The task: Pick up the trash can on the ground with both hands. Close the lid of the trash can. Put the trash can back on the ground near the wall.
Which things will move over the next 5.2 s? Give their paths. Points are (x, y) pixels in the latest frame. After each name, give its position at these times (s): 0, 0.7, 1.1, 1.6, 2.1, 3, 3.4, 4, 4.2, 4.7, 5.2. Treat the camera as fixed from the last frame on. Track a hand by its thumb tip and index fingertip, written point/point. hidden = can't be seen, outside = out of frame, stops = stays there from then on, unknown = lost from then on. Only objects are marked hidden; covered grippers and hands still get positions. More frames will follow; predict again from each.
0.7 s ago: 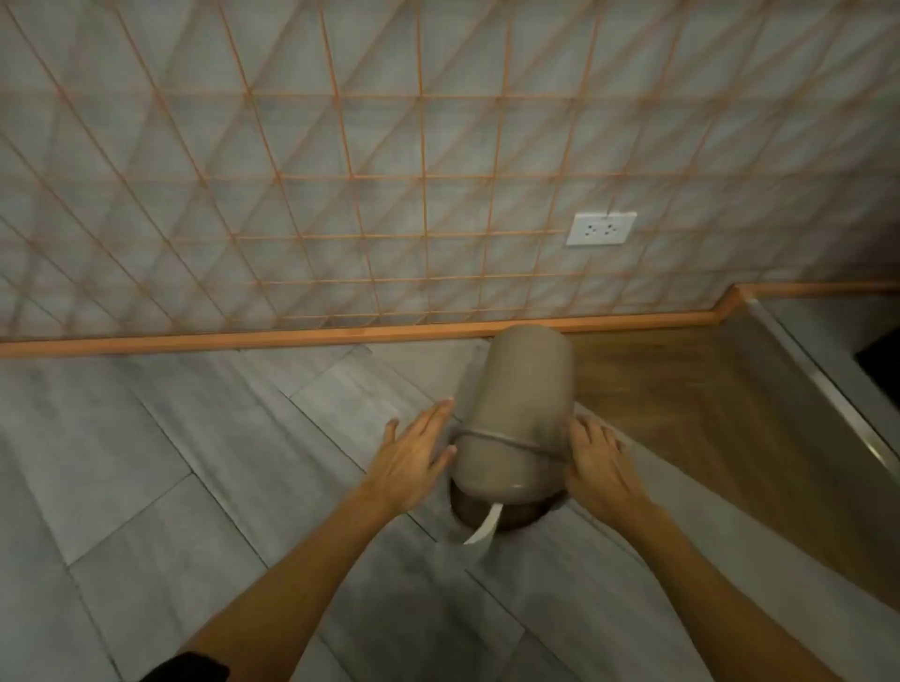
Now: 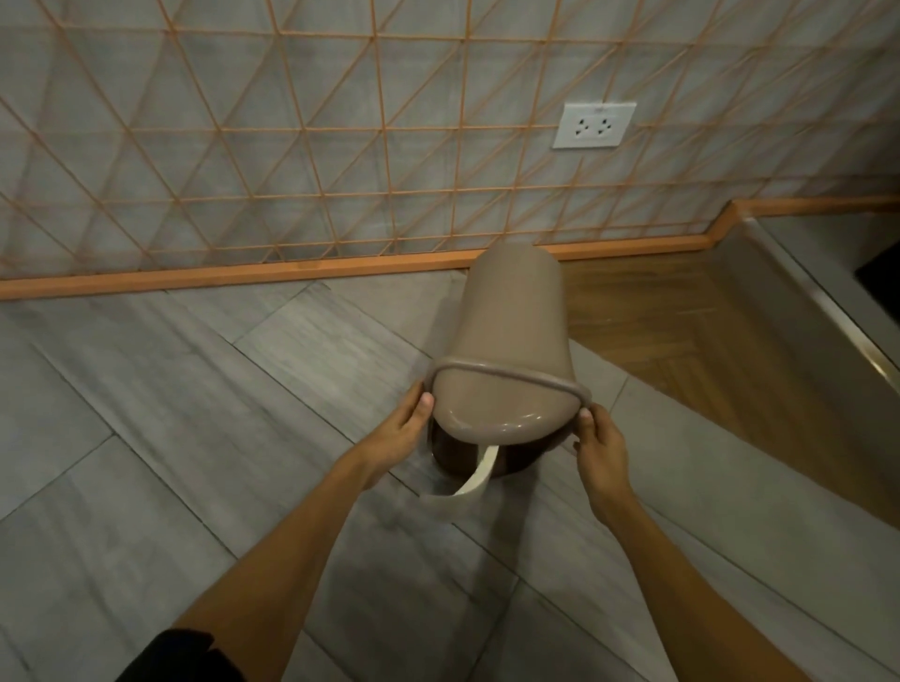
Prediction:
taupe trash can with white swing lid: (508, 363) (511, 339) (508, 357) (508, 364) (497, 370) (495, 336) (478, 293) (454, 244) (451, 236) (445, 220) (444, 214)
left hand: (428, 391)/(423, 375) (436, 301)/(434, 311) (389, 258)/(446, 311) (434, 259)/(437, 286) (432, 354)/(396, 368) (488, 385)/(398, 327) (471, 317)/(393, 273) (446, 247)/(374, 215) (445, 235)/(376, 203) (442, 213)/(373, 189) (435, 206)/(373, 187)
right hand: (585, 409)/(568, 408) (631, 294)/(603, 311) (628, 310)/(601, 337) (636, 346)/(623, 321) (634, 353)/(627, 317) (527, 404)/(575, 322) (507, 335)/(552, 271) (471, 265)/(506, 222) (477, 256)/(501, 219) (465, 227)/(504, 213) (460, 219)/(506, 206)

